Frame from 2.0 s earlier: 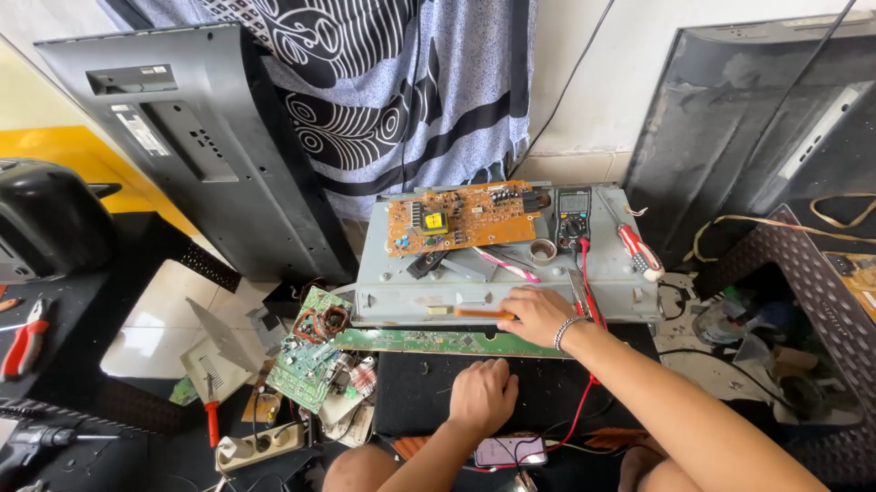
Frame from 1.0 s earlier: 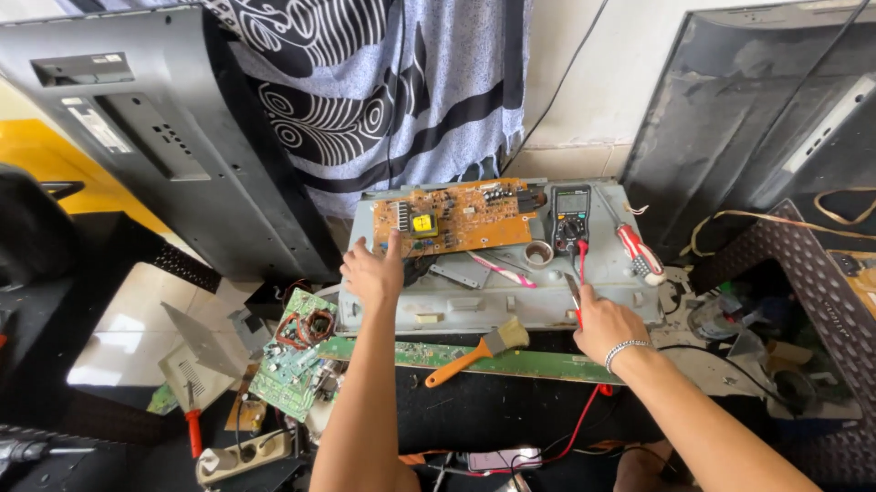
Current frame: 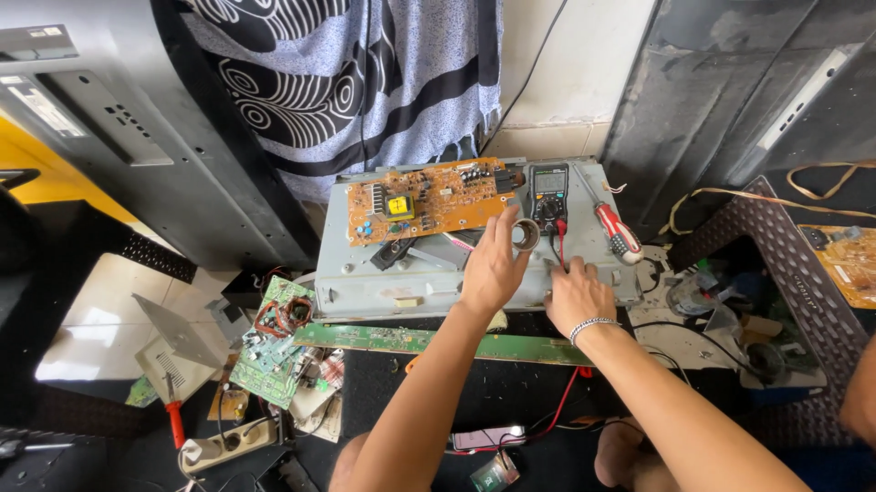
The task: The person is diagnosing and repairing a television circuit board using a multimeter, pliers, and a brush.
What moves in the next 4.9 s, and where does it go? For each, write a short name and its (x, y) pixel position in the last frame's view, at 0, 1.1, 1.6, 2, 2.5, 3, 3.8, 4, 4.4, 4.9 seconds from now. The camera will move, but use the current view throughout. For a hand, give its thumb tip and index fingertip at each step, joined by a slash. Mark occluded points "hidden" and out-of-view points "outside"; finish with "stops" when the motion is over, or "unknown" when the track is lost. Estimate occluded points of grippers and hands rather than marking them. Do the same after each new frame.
red utility knife: (561, 277) (522, 295) (525, 298) (530, 291) (529, 299) (533, 298) (534, 300) (535, 297) (526, 298) (488, 315)
small roll of tape: (524, 234) (441, 282) (447, 289) (452, 288) (451, 296) (456, 293) (457, 294) (458, 292) (447, 279) (443, 284)
left hand: (528, 249)/(515, 206) (449, 299)/(436, 256) (453, 301)/(447, 271) (453, 304)/(449, 270) (455, 307)/(452, 275) (461, 305)/(456, 274) (460, 306)/(456, 275) (461, 304)/(456, 273) (461, 296)/(433, 264) (423, 253)/(455, 265)
right hand: (549, 297)/(559, 282) (482, 285)/(476, 277) (476, 286)/(476, 287) (481, 278)/(479, 281) (479, 292)/(478, 297) (483, 284)/(480, 283) (485, 288)/(482, 292) (485, 284)/(484, 287) (490, 285)/(494, 289) (468, 294)/(472, 299)

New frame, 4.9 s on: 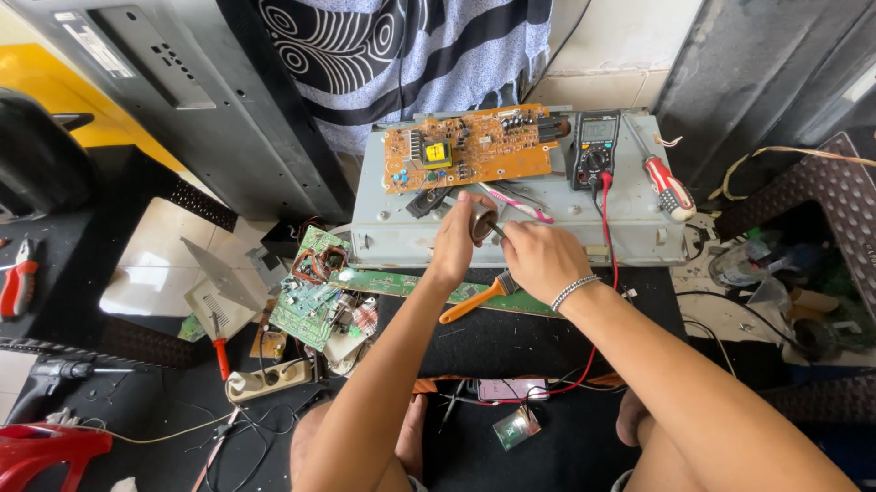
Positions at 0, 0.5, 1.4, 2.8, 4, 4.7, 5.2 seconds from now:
red utility knife: (527, 260) (542, 293) (556, 294) (546, 288) (559, 287) (550, 262) (560, 273)
small roll of tape: (483, 225) (495, 223) (509, 224) (504, 216) (516, 210) stops
left hand: (464, 192)/(496, 206) (492, 185)/(503, 199) (513, 199)/(505, 212) (494, 200)/(520, 196) (501, 197)/(524, 192) (507, 191)/(528, 194) (508, 190)/(529, 195)
right hand: (508, 237)/(512, 242) (510, 235)/(515, 245) (516, 240)/(520, 254) (509, 232)/(512, 254) (522, 221)/(530, 239) (532, 232)/(528, 239) (525, 230)/(527, 239)

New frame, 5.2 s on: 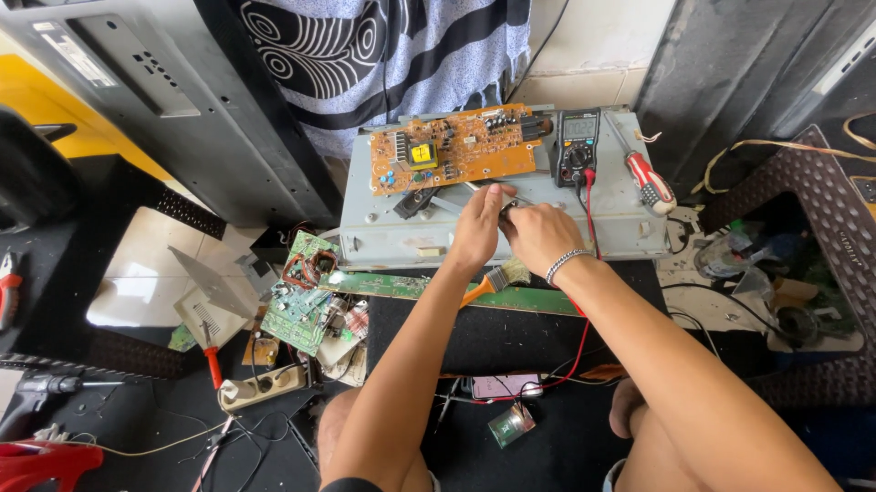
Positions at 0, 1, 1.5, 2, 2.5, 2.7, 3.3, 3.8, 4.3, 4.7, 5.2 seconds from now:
red utility knife: (547, 267) (533, 250) (536, 241) (550, 238) (585, 229) (604, 227) (630, 232) (590, 222) (581, 230) (578, 234) (570, 235)
small roll of tape: (504, 209) (500, 213) (500, 209) (483, 203) (485, 211) (530, 266) (503, 267) (509, 185) (527, 191) stops
left hand: (495, 187)/(516, 192) (493, 194)/(516, 202) (496, 191)/(518, 195) (466, 177)/(496, 180) (491, 199)/(475, 183) (544, 275)/(528, 243) (512, 256)/(499, 249) (497, 169)/(505, 175) (521, 171)/(520, 190) (520, 177)/(519, 198) (520, 179)/(520, 196)
right hand: (513, 225)/(515, 235) (508, 241)/(510, 244) (518, 225)/(524, 234) (522, 219)/(530, 238) (554, 212)/(558, 229) (586, 219)/(583, 228) (610, 222)/(606, 211) (548, 197)/(542, 192) (547, 203)/(545, 206) (542, 215)/(543, 224) (544, 213)/(542, 227)

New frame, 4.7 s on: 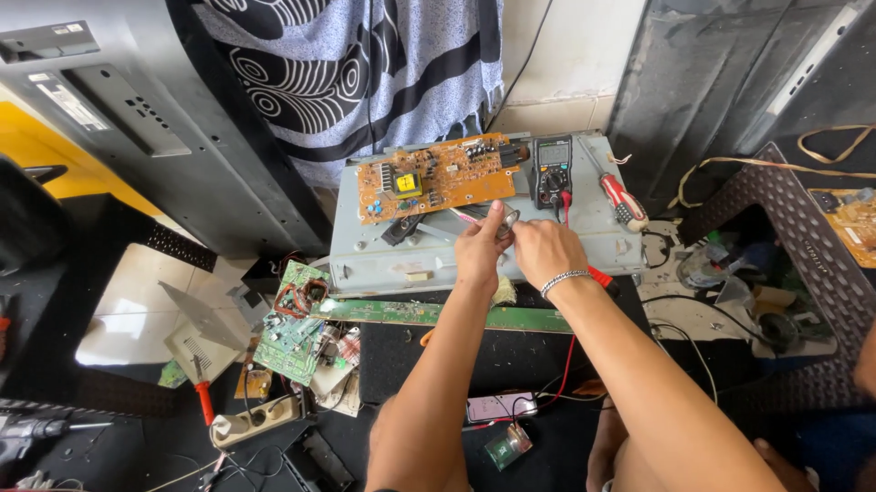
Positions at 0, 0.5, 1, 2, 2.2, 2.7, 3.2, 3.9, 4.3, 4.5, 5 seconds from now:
left hand: (500, 202)/(502, 221) (500, 204)/(502, 220) (502, 205)/(507, 215) (497, 204)/(489, 212) (499, 204)/(489, 210) (502, 206)/(490, 209) (500, 205)/(490, 211) (494, 203)/(482, 213) (490, 204)/(477, 218) stops

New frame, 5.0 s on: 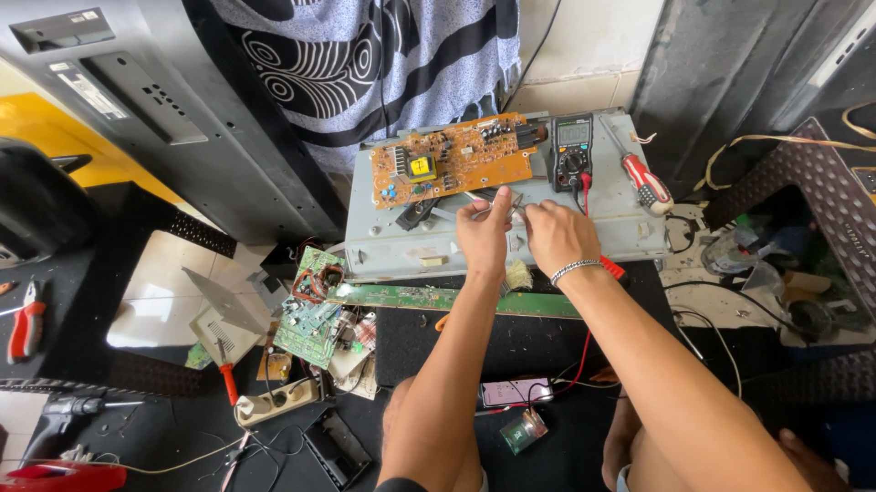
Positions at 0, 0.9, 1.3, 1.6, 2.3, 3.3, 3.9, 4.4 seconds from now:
left hand: (504, 187)/(486, 204) (504, 188)/(484, 207) (507, 189)/(487, 209) (506, 189)/(486, 208) (504, 192)/(485, 209) (496, 189)/(490, 183) (493, 190)/(509, 187) (507, 192)/(516, 192)

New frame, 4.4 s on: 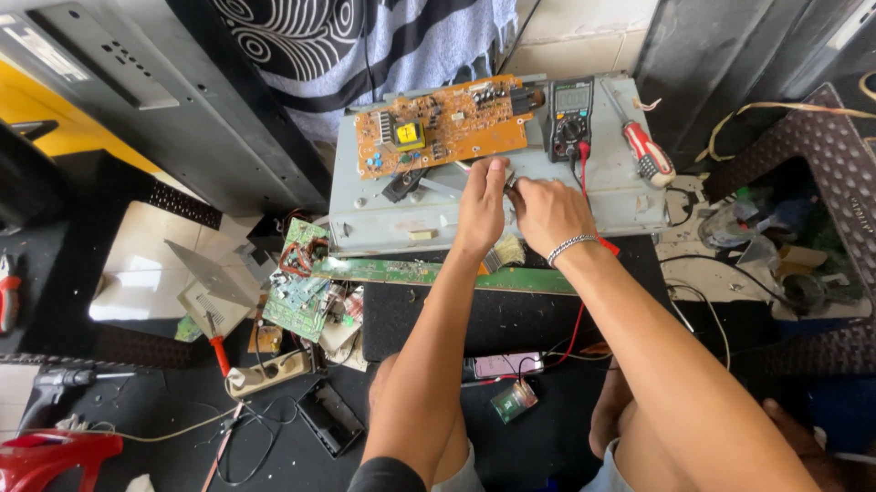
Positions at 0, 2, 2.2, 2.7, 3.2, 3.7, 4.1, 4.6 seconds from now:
red utility knife: (561, 220) hidden hidden (574, 210) (569, 213) (568, 213) (549, 202) (590, 207)
left hand: (499, 157)/(510, 157) (509, 175)/(514, 179) (508, 173)/(514, 178) (501, 161)/(511, 151) (498, 154)/(511, 152) (498, 157)/(511, 158) (495, 156)/(511, 154) (484, 152)/(500, 149)

